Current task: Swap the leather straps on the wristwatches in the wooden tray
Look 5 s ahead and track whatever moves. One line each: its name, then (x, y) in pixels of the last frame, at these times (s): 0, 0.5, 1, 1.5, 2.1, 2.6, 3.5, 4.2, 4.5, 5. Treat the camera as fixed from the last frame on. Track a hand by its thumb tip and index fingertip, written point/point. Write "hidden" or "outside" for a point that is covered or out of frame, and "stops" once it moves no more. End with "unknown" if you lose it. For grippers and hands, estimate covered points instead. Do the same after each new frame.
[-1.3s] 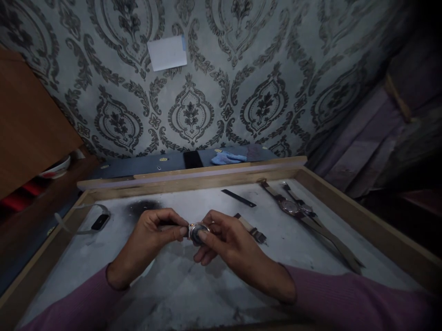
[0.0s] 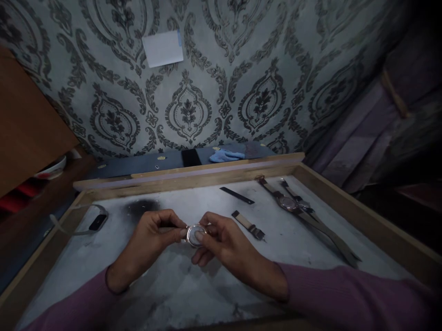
round metal watch case: (196, 235) (195, 241) (198, 246) (197, 246) (196, 250) (203, 245) (211, 240) (206, 242) stops
long beige leather strap: (169, 229) (171, 234) (174, 237) (173, 236) (175, 240) (175, 234) (179, 222) (171, 223) (169, 223) (167, 221)
left hand: (194, 232)/(187, 233) (193, 235)/(186, 241) (193, 242)/(191, 243) (194, 239)/(184, 238) (192, 245)/(185, 241) (183, 222)/(181, 219) (209, 233)/(203, 239) (204, 231)/(195, 238) (201, 235)/(195, 234) (201, 234)/(196, 230)
right hand: (189, 231)/(198, 235) (187, 238)/(198, 242) (193, 245)/(191, 247) (192, 246)/(190, 245) (189, 246)/(196, 248) (191, 236)/(197, 241) (201, 233)/(205, 239) (198, 242)/(200, 241) (196, 244)/(198, 238) (195, 242)/(196, 236)

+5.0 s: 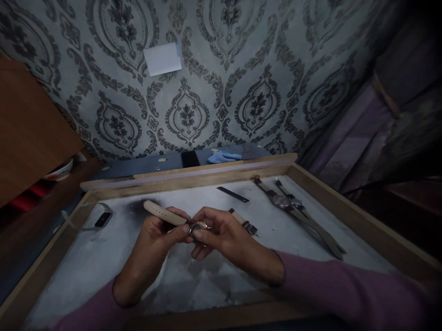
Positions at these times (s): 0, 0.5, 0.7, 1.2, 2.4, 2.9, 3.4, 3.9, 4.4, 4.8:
round metal watch case: (199, 232) (199, 232) (198, 232) (197, 232) (196, 232) (195, 232) (196, 235) (196, 239) (196, 243) (194, 245)
long beige leather strap: (166, 214) (165, 213) (164, 214) (163, 213) (167, 210) (167, 210) (169, 212) (171, 213) (175, 215) (174, 215)
left hand: (196, 225)/(192, 222) (194, 226)/(191, 226) (194, 227)/(191, 228) (195, 227)/(191, 229) (197, 225)/(193, 226) (195, 225)/(192, 225) (195, 229)/(195, 230) (196, 230)/(198, 235) (196, 235)/(199, 239) (195, 237)/(200, 241)
right hand: (190, 232)/(192, 229) (190, 233)/(192, 229) (189, 233)/(192, 230) (188, 232)/(191, 230) (188, 231)/(191, 229) (188, 226)/(190, 229) (190, 223)/(193, 232) (190, 228)/(195, 233) (189, 236)/(197, 237) (189, 235)/(197, 238)

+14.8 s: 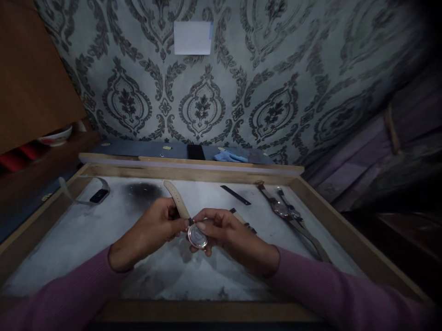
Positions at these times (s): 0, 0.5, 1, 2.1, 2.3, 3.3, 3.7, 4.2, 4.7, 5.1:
round metal watch case: (198, 235) (198, 243) (200, 241) (205, 231) (205, 232) (217, 223) (226, 220) stops
long beige leather strap: (178, 200) (184, 205) (188, 202) (195, 194) (193, 195) (207, 190) (219, 190) (216, 188) stops
thin metal spring bar tool: hidden hidden hidden hidden hidden (185, 221) (186, 226) (194, 219) (197, 217) (200, 217)
left hand: (201, 226)/(195, 227) (206, 234)/(201, 235) (201, 229)/(196, 228) (204, 217)/(195, 225) (203, 219)/(193, 228) (183, 205)/(180, 211) (178, 222)/(182, 227) (195, 215)/(193, 218) (202, 217)/(195, 226) (200, 219)/(197, 225)
right hand: (196, 225)/(194, 227) (193, 229)/(195, 235) (194, 227)/(197, 232) (202, 216)/(202, 221) (200, 218)/(199, 222) (210, 210)/(212, 217) (221, 209)/(221, 214) stops

